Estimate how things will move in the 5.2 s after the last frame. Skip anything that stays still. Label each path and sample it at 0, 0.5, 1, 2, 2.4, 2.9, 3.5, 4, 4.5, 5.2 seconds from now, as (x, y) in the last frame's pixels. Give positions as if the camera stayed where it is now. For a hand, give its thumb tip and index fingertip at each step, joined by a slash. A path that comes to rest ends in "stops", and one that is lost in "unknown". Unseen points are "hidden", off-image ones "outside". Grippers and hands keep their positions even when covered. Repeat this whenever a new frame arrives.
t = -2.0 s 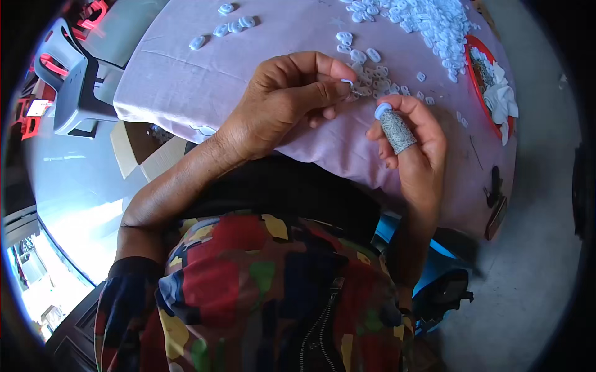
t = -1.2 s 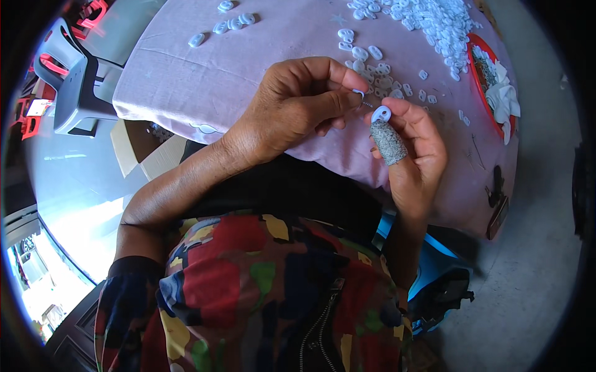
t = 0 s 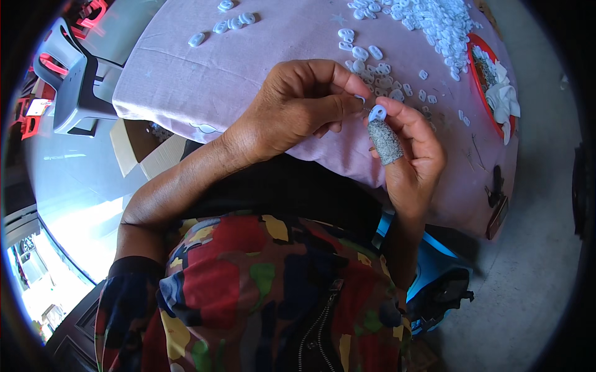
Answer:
small white cord lock plunger: (360, 99) (360, 99) (362, 101) (365, 108) (365, 107) (365, 111) stops

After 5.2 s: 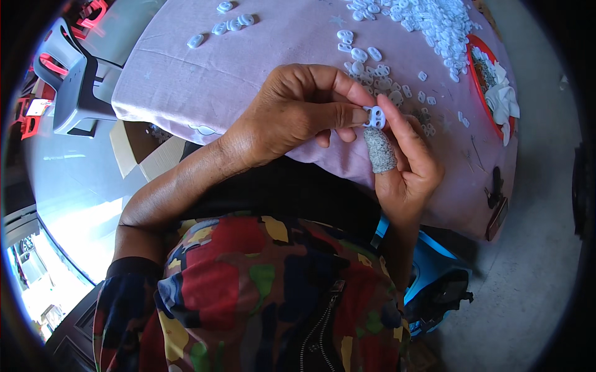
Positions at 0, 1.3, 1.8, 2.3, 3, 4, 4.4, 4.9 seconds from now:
white oval cord lock housing: (377, 117) (373, 121) (372, 121) (372, 120) (372, 117) (369, 112) (367, 114) (365, 117)
left hand: (356, 112)/(370, 102) (366, 106)/(371, 104) (371, 108)/(370, 109) (366, 111)/(371, 115) (366, 103)/(368, 112) (358, 103)/(363, 105) (359, 104)/(359, 110) (356, 108)/(359, 111)
right hand: (379, 136)/(384, 98) (372, 128)/(380, 93) (364, 124)/(379, 85) (376, 124)/(376, 90) (383, 124)/(375, 89) (388, 124)/(386, 108) (383, 125)/(380, 114) (370, 121)/(379, 120)

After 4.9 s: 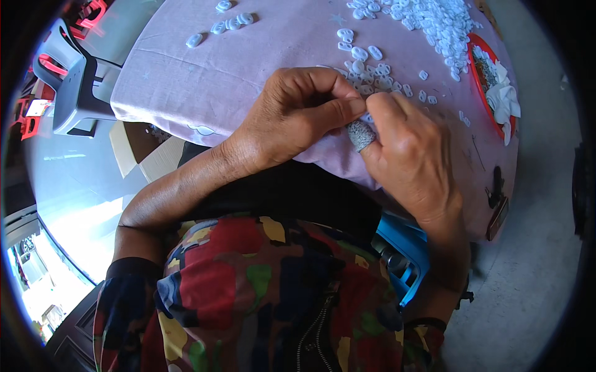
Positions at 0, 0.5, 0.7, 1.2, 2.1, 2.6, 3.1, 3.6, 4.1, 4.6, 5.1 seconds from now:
white oval cord lock housing: (367, 118) (358, 93) (319, 59) (235, 7) stops
small white cord lock plunger: hidden hidden (338, 73) hidden hidden (352, 79) (353, 83) (356, 80) (360, 82) stops
left hand: (358, 108)/(361, 112) (338, 86)/(350, 87) (248, 24)/(253, 18) (339, 89)/(348, 79) (346, 93)/(349, 84) (345, 76)/(345, 67) (347, 78)/(361, 74) (348, 82)/(362, 75) (347, 85)/(361, 78) stops
right hand: (372, 122)/(381, 121) (390, 122)/(396, 99) (430, 131)/(427, 111) (421, 131)/(415, 113) (428, 127)/(429, 116) (431, 129)/(427, 107) (436, 125)/(431, 106) (428, 134)/(423, 116) (422, 135)/(420, 120) (419, 130)/(416, 117) (394, 125)/(396, 112)

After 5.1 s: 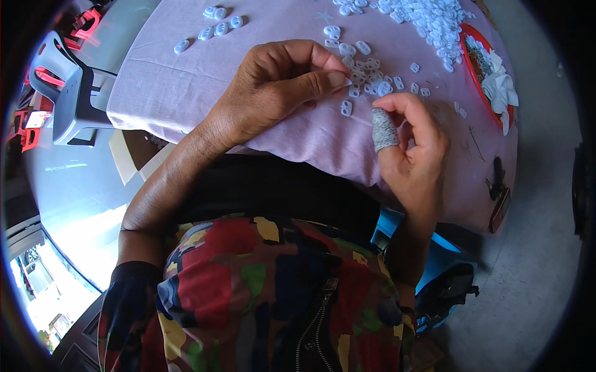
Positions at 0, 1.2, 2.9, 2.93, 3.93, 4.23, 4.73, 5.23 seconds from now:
small white cord lock plunger: (348, 82) (343, 80) (352, 92) (353, 93) (355, 98) stops
tiny metal spring: (373, 107) (357, 111) (362, 99) (364, 98) (358, 106) (361, 107) (356, 105) hidden
left hand: (334, 81)/(347, 78) (329, 83)/(343, 75) (344, 93)/(355, 86) (345, 94)/(355, 87) (344, 101)/(352, 96) (342, 101)/(350, 95) (343, 103)/(348, 97) (342, 104)/(349, 100)
right hand: (385, 120)/(386, 106) (368, 130)/(369, 109) (370, 117)/(370, 98) (372, 117)/(372, 97) (364, 121)/(369, 104) (368, 122)/(372, 103) (365, 122)/(367, 104) (361, 120)/(367, 103)

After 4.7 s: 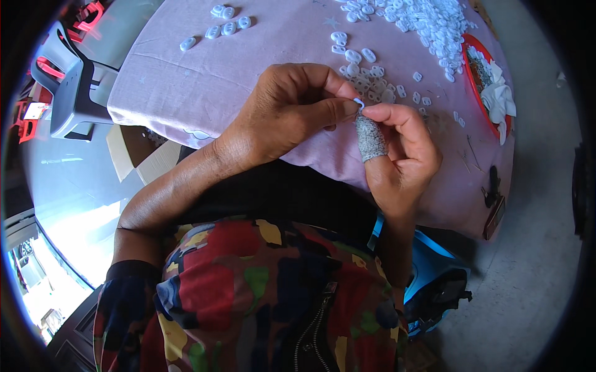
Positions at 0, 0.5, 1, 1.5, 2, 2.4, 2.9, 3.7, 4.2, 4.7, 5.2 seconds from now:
left hand: (349, 109)/(353, 104) (348, 111)/(354, 106) (349, 112)/(355, 108) (350, 113)/(356, 108) (350, 112)/(356, 108) (350, 113)/(356, 108) (349, 111)/(354, 107) (350, 112)/(357, 107) (349, 112)/(357, 109) (354, 100)/(360, 98) (347, 91)/(354, 91)
right hand: (368, 129)/(372, 111) (365, 127)/(372, 111) (364, 126)/(373, 110) (365, 126)/(371, 108) (365, 129)/(370, 120) (366, 130)/(371, 120) (366, 126)/(368, 116) (372, 130)/(376, 118) (370, 132)/(373, 119) (384, 120)/(385, 103) (374, 114)/(375, 101)

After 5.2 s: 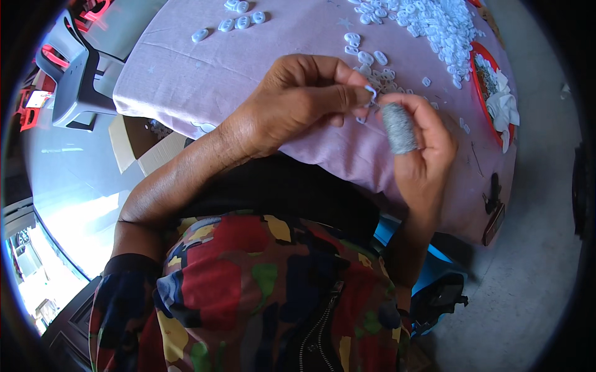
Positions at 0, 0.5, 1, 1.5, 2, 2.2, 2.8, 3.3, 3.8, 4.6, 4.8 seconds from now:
small white cord lock plunger: (371, 93) (349, 71) (335, 57) (328, 53) (337, 62) (339, 66) (363, 95) stops
white oval cord lock housing: hidden hidden (340, 85) (333, 85) (362, 110) (359, 112) (383, 99) (371, 109) (378, 113) stops
tiny metal spring: (375, 104) (359, 81) (345, 66) (337, 60) (346, 72) (348, 76) (370, 105) stops
left hand: (359, 91)/(365, 91) (339, 72)/(348, 72) (322, 59)/(335, 59) (319, 55)/(329, 54) (325, 65)/(337, 62) (325, 68)/(337, 65) (354, 95)/(361, 94) stops
right hand: (384, 115)/(385, 102) (400, 138)/(394, 117) (410, 118)/(402, 93) (363, 93)/(349, 78) (388, 124)/(380, 101) (378, 125)/(369, 104) (387, 118)/(388, 91) (381, 126)/(380, 99) (379, 128)/(376, 103) (379, 131)/(380, 102) (381, 130)/(382, 102)

